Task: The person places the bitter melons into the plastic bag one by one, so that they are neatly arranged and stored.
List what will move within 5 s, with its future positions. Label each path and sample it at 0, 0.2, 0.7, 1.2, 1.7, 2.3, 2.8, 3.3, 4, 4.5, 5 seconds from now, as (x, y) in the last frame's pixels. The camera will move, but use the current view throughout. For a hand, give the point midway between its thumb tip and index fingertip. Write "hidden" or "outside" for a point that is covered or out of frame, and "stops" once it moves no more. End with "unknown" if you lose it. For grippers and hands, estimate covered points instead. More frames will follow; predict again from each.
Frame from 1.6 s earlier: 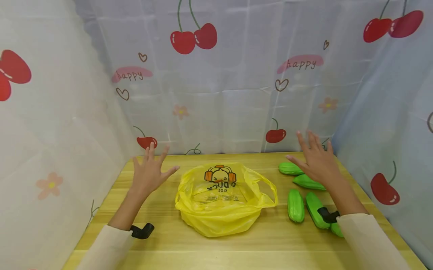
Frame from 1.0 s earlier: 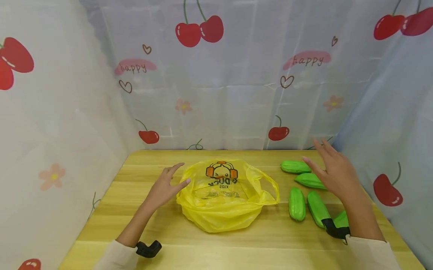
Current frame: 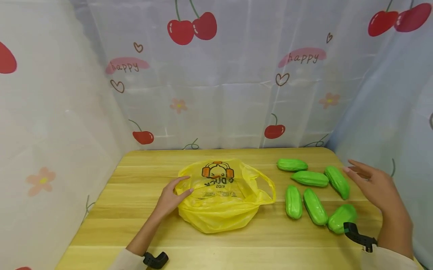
green bitter melon: (337, 181) (337, 181) (337, 181) (337, 181) (336, 181) (337, 182) (340, 178) (341, 169) (330, 162) (315, 160) (305, 159)
right hand: (348, 165) (351, 168) (348, 175) (342, 179) (339, 180) (341, 181) (345, 177) (347, 169) (336, 163) (322, 162) (312, 162)

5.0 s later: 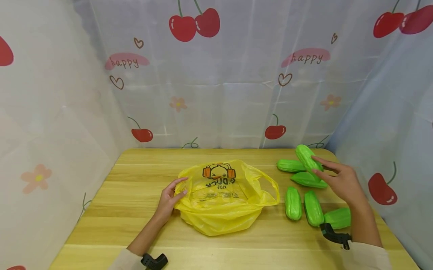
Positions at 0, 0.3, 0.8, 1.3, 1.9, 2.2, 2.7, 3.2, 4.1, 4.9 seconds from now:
green bitter melon: (309, 161) (303, 160) (293, 161) (282, 163) (264, 170) (255, 174) (244, 183) (235, 187) (218, 189) (209, 188)
right hand: (315, 164) (309, 164) (300, 164) (289, 167) (271, 174) (261, 179) (249, 187) (239, 191) (221, 190) (210, 187)

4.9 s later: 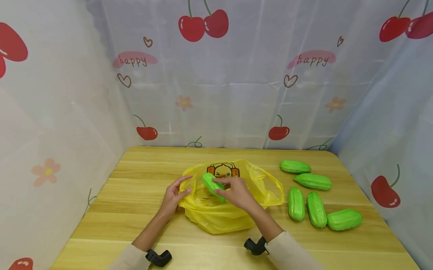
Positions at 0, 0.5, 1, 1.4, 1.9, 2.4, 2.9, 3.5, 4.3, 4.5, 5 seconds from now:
green bitter melon: (214, 187) (209, 186) (206, 188) (206, 189) (205, 191) stops
right hand: (215, 186) (210, 185) (208, 185) (207, 186) (206, 189) (205, 193) (205, 194) (208, 186) (219, 174) (221, 172) (236, 162)

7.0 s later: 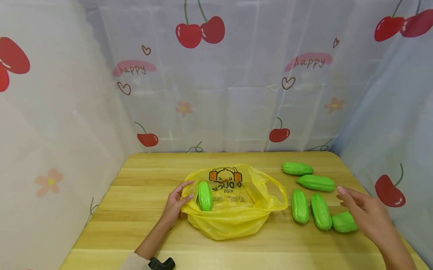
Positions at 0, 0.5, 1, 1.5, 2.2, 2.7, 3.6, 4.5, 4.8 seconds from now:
green bitter melon: (346, 222) (346, 222) (348, 221) (349, 220) (349, 219) (348, 217) (346, 203) (320, 189) (304, 185)
right hand: (340, 190) (363, 205) (358, 209) unknown

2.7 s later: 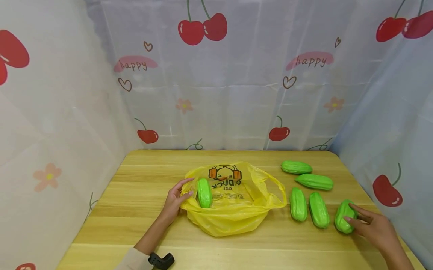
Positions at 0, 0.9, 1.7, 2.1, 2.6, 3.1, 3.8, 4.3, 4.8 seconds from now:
green bitter melon: (346, 216) (345, 202) (320, 187) (304, 183) (276, 181) (255, 183) (234, 184) (222, 183) (221, 183)
right hand: (350, 210) (350, 196) (328, 185) (311, 182) (281, 180) (259, 181) (236, 183) (225, 181) (223, 182)

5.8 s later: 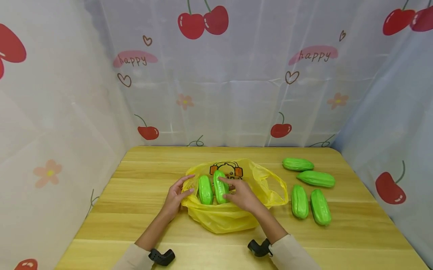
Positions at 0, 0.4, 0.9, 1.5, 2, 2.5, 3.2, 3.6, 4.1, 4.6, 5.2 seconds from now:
right hand: (222, 187) (221, 188) (219, 190) (219, 190) (219, 190) (222, 186) (223, 179) (225, 179) (243, 178) (270, 176) (300, 182)

